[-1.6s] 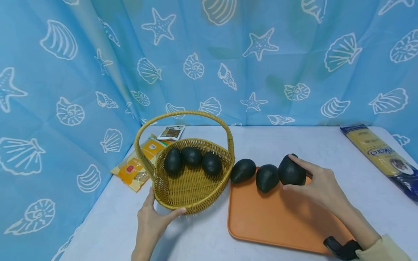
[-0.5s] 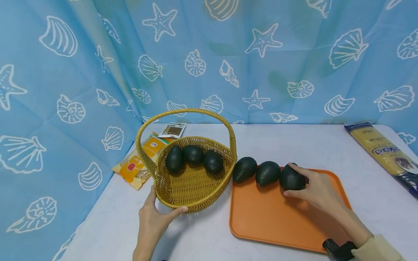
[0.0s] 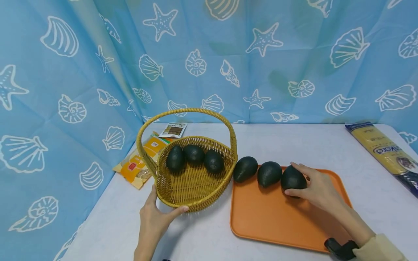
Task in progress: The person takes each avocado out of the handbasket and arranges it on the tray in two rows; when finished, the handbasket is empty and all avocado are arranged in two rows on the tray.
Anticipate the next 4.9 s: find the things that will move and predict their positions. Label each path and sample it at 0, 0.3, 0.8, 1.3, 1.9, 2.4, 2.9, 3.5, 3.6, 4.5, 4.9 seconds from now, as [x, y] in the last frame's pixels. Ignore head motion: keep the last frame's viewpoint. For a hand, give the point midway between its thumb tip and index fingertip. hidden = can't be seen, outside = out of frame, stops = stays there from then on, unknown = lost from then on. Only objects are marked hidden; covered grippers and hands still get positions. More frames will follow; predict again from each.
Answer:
right hand: [287, 175] [286, 174] [281, 167] [275, 164] [264, 164] [251, 164] [236, 163] [226, 164] [223, 164] [214, 161] [212, 162]

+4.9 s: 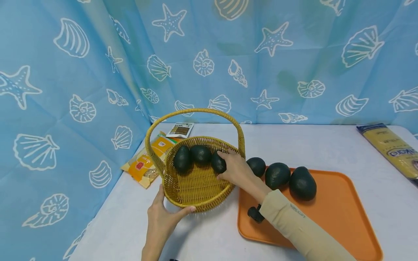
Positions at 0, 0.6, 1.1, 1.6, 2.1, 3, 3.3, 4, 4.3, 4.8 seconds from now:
dark green avocado: [220, 162] [220, 163] [219, 163] [219, 163] [219, 164] [221, 166] [225, 166] [228, 168] [230, 169] [235, 171]
right hand: [219, 162] [219, 163] [219, 162] [218, 162] [218, 163] [219, 165] [222, 165] [227, 168] [229, 169] [234, 171]

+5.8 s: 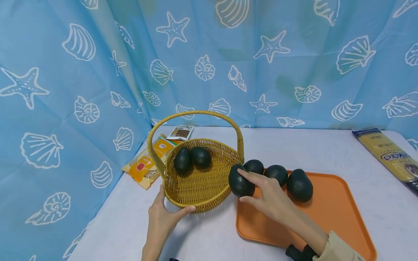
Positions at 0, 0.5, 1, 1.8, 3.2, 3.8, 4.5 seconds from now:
dark green avocado: [242, 181] [244, 186] [246, 195] [247, 204] stops
right hand: [240, 181] [243, 185] [245, 194] [245, 203] [246, 197] [236, 181] [221, 169]

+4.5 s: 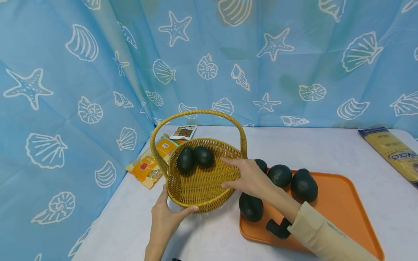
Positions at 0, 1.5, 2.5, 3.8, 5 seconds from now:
right hand: [224, 169] [205, 149] [205, 145] [203, 152] [204, 147]

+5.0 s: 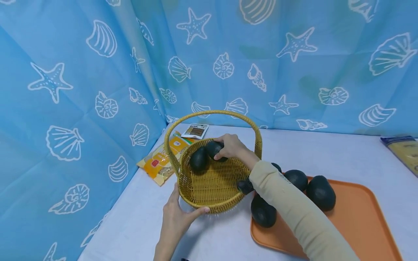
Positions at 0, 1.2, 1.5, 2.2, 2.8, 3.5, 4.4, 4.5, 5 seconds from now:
dark green avocado: [216, 151] [222, 152] [225, 154] [232, 164] [240, 172] [255, 183] [269, 195] [271, 196] [278, 200]
right hand: [217, 147] [223, 149] [224, 152] [232, 161] [240, 169] [253, 179] [268, 192] [269, 192] [276, 198]

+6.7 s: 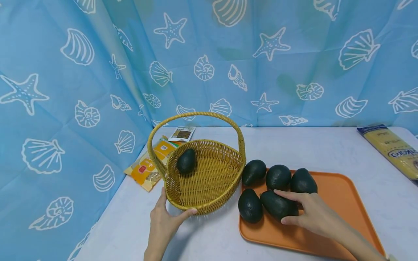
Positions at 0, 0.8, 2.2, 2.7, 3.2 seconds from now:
right hand: [276, 204] [277, 207] [236, 168] [211, 159] [196, 149]

